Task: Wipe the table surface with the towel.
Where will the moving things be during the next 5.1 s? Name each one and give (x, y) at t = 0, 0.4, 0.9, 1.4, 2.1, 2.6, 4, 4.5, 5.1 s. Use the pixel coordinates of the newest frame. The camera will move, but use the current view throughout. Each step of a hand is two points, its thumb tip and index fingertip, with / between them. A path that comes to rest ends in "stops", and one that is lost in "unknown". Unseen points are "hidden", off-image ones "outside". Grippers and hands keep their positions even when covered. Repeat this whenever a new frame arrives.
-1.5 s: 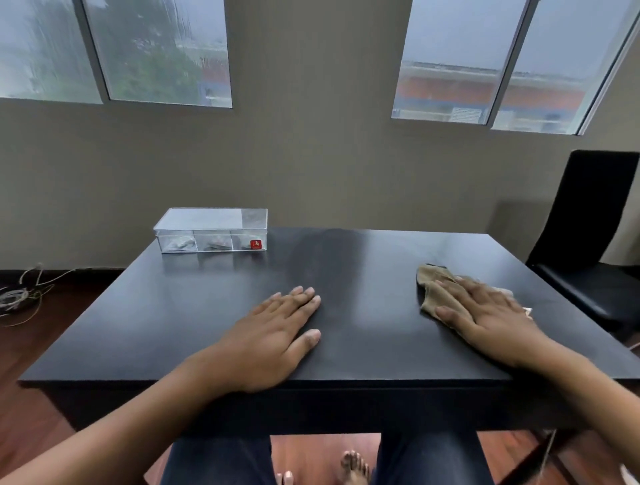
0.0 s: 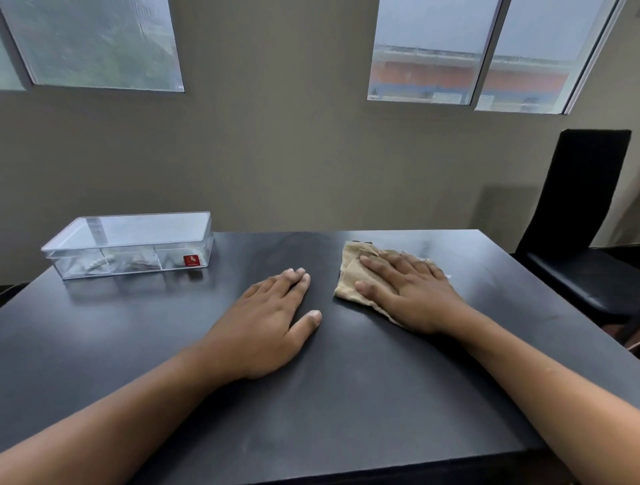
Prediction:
beige towel: (382, 280) (376, 247) (366, 283) (154, 413) (300, 384) (555, 327) (358, 288) (259, 346) (272, 383)
left hand: (317, 307)/(310, 265) (319, 307)/(309, 263) (175, 348)/(179, 300) (95, 367)/(112, 320) (184, 392)/(219, 322) (309, 346)/(314, 295) (198, 328)/(212, 296) (192, 319)/(199, 311) (255, 334)/(229, 337)
right hand: (364, 282)/(365, 255) (350, 242)/(365, 227) (335, 287)/(349, 258) (83, 470)/(121, 368) (267, 420)/(275, 340) (527, 312)/(532, 289) (335, 291)/(339, 261) (240, 366)/(221, 327) (287, 338)/(297, 331)

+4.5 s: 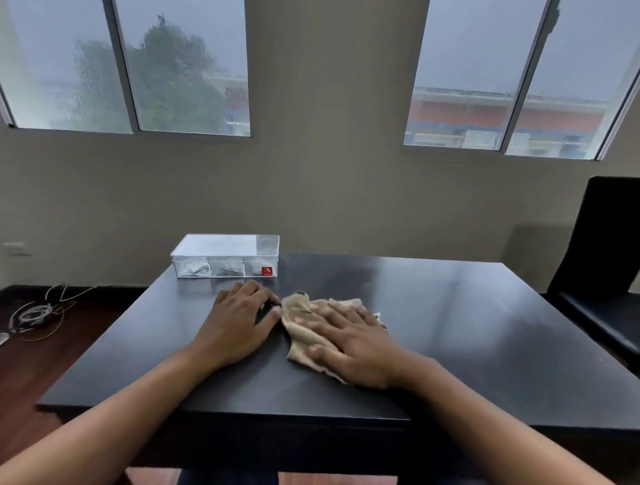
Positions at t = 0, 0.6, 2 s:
beige towel: (325, 333) (335, 359) (549, 370)
left hand: (280, 309)/(279, 306) (326, 321)/(307, 322) (536, 352)/(523, 334)
right hand: (313, 344)/(297, 317) (346, 328)/(352, 326) (550, 336)/(546, 321)

